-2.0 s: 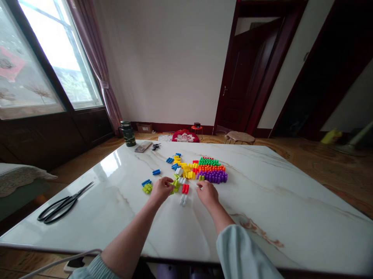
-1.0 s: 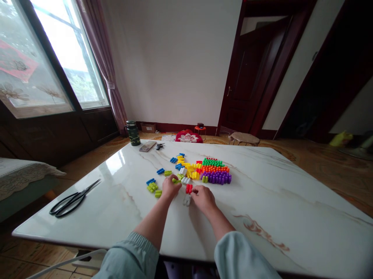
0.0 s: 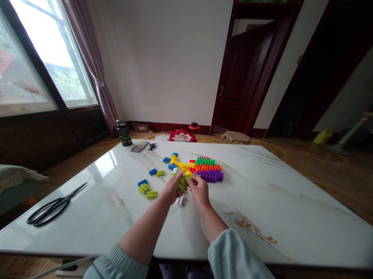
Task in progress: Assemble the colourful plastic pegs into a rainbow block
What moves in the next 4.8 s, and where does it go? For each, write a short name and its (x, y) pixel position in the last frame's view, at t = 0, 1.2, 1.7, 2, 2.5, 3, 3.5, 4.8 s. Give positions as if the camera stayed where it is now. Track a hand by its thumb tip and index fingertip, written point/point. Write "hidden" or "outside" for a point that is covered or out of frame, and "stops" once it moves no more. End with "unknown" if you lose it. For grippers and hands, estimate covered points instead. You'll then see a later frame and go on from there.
lime green peg piece: (188, 175) (204, 180) stops
lime green peg piece: (182, 182) (178, 179) (179, 180) (183, 181) (190, 183) (217, 184) (214, 181) (212, 181)
lime green peg piece: (181, 188) (176, 184) (178, 185) (180, 187) (181, 192) (177, 182) (176, 177) (222, 177)
left hand: (183, 171)/(185, 177) (178, 172)/(180, 175) (179, 173)/(182, 176) (183, 175)/(185, 178) (189, 179)/(189, 181) (179, 174)/(180, 174) (181, 178)/(180, 173) (182, 187)/(180, 183)
right hand: (188, 177)/(189, 180) (206, 187)/(204, 184) (205, 186)/(204, 183) (204, 185)/(203, 183) (185, 182)/(184, 181) (219, 187)/(217, 183) (216, 184)/(216, 186) (218, 179)/(218, 175)

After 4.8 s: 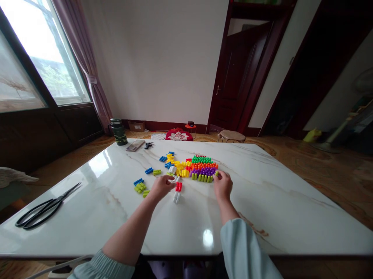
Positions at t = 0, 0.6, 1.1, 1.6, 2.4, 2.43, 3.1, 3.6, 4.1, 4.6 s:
lime green peg piece: (146, 194) (146, 194) (146, 194) (153, 194) (165, 191) (164, 189) (184, 174) (214, 167) (221, 178) (220, 177)
lime green peg piece: (140, 188) (140, 188) hidden hidden hidden hidden (173, 176) (172, 177) (176, 178) (178, 178)
left hand: (178, 186)/(176, 181) (171, 185)/(171, 182) (148, 191)/(150, 179) (154, 200)/(154, 187) (165, 195)/(169, 190) (166, 194)/(169, 189) (184, 176)/(179, 174) (180, 177)/(177, 172) (180, 178)/(176, 174) (183, 181)/(179, 175)
right hand: (214, 176)/(214, 173) (215, 183)/(215, 178) (218, 183)/(218, 177) (216, 177)/(217, 171) (184, 184)/(183, 180) (183, 186)/(182, 182) (181, 179)/(183, 170) (213, 172)/(215, 168) (221, 181)/(220, 176) (219, 177)/(218, 172)

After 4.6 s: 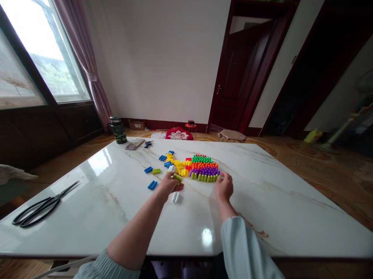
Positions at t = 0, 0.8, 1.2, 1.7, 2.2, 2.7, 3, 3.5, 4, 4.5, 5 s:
lime green peg piece: (177, 177) (182, 182) (185, 183) (199, 184) (198, 182) stops
lime green peg piece: (169, 174) (169, 174) (169, 174) (169, 174) (169, 174) (169, 174) (169, 174) (168, 174) (167, 175) (165, 171) (162, 168)
left hand: (182, 181)/(178, 174) (185, 182)/(185, 170) (188, 180)/(181, 169) (181, 185)/(184, 180) (175, 184)/(179, 182) (159, 178)/(161, 166) (159, 179)/(165, 172) (165, 180)/(174, 172) (166, 178)/(169, 173) (168, 178)/(170, 176) (169, 169)/(170, 167)
right hand: (219, 177)/(218, 172) (182, 180)/(185, 180) (181, 182)/(185, 177) (197, 187)/(196, 183) (195, 188)/(194, 187) (189, 188)/(188, 180) (185, 191)/(183, 185) (183, 192)/(182, 188) (181, 194)/(179, 192) (179, 194)/(177, 193) (182, 184)/(182, 180)

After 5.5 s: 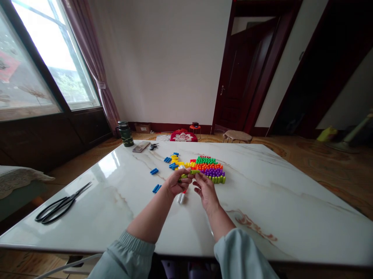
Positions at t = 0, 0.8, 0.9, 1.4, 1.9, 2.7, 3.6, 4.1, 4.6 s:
lime green peg piece: (195, 172) (208, 184) (207, 183) (207, 181) (208, 181) hidden (208, 182) stops
lime green peg piece: (184, 177) (180, 181) (180, 181) (180, 182) (181, 181) (190, 183) (216, 183) (214, 181) hidden
left hand: (189, 172)/(188, 172) (185, 175)/(183, 172) (185, 176)/(183, 172) (185, 176)/(184, 172) (185, 175)/(184, 172) (188, 169)/(193, 174) (182, 172)/(184, 174) (177, 176)/(178, 174) (188, 207)/(190, 187)
right hand: (196, 173)/(195, 173) (213, 186)/(211, 184) (214, 186)/(212, 183) (203, 192)/(203, 186) (207, 188)/(208, 187) (190, 186)/(188, 181) (218, 186)/(217, 182) (218, 184)/(218, 179) (197, 184)/(196, 183)

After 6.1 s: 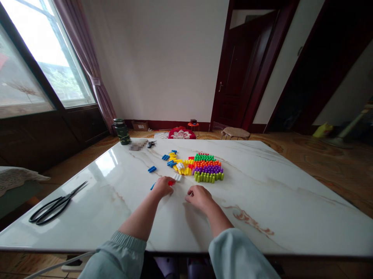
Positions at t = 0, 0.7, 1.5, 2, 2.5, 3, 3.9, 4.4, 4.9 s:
red peg piece: (171, 183) (186, 184) (197, 182) (189, 192) (188, 193) (187, 194) (186, 193) (186, 193) (207, 175)
red peg piece: (191, 158) (191, 158) (191, 158) (191, 158) (191, 158) (191, 158) (192, 158) (190, 153) (199, 163)
left hand: (170, 192)/(176, 184) (184, 192)/(190, 187) (180, 184)/(183, 177) (182, 169)/(181, 167) (190, 170)/(191, 166) (192, 172)/(192, 168) (192, 160)/(189, 158) (191, 157)/(188, 156) (204, 159)/(194, 167)
right hand: (187, 199)/(187, 196) (184, 188)/(181, 180) (196, 183)/(194, 180) (190, 193)/(187, 191) (190, 194)/(187, 192) (188, 195)/(185, 194) (188, 196)/(183, 193) (188, 195)/(184, 192) (210, 169)/(209, 172)

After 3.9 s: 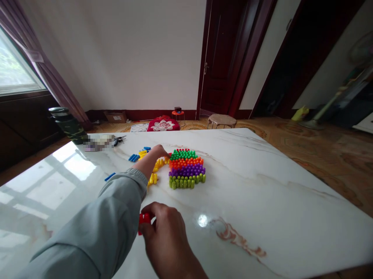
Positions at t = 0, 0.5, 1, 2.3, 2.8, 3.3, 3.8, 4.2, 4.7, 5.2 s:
red peg piece: (145, 222) (145, 220) (177, 188) (190, 189) (182, 188) hidden hidden hidden (181, 190) (181, 190)
red peg piece: (169, 155) (166, 150) (164, 171) (159, 186) (158, 185) (163, 191) (170, 191) (172, 199) (193, 189) (192, 187)
red peg piece: hidden hidden hidden hidden hidden (145, 201) (148, 198) (154, 203) (149, 197) (145, 196)
left hand: (169, 158)/(165, 156) (168, 154)/(164, 153) (170, 166)/(158, 178) (165, 191)/(158, 194) (163, 190)/(155, 194) (170, 198)/(163, 198) (167, 198)/(164, 193) (164, 202)/(167, 199) (163, 196)/(164, 193) (165, 189)/(164, 189)
right hand: (148, 226)/(140, 221) (148, 223)/(142, 218) (179, 181)/(181, 181) (192, 192)/(190, 189) (185, 190)/(186, 190) (178, 193)/(177, 194) (169, 198)/(172, 191) (171, 202)/(171, 197) (197, 192)/(194, 189) (193, 192)/(193, 194)

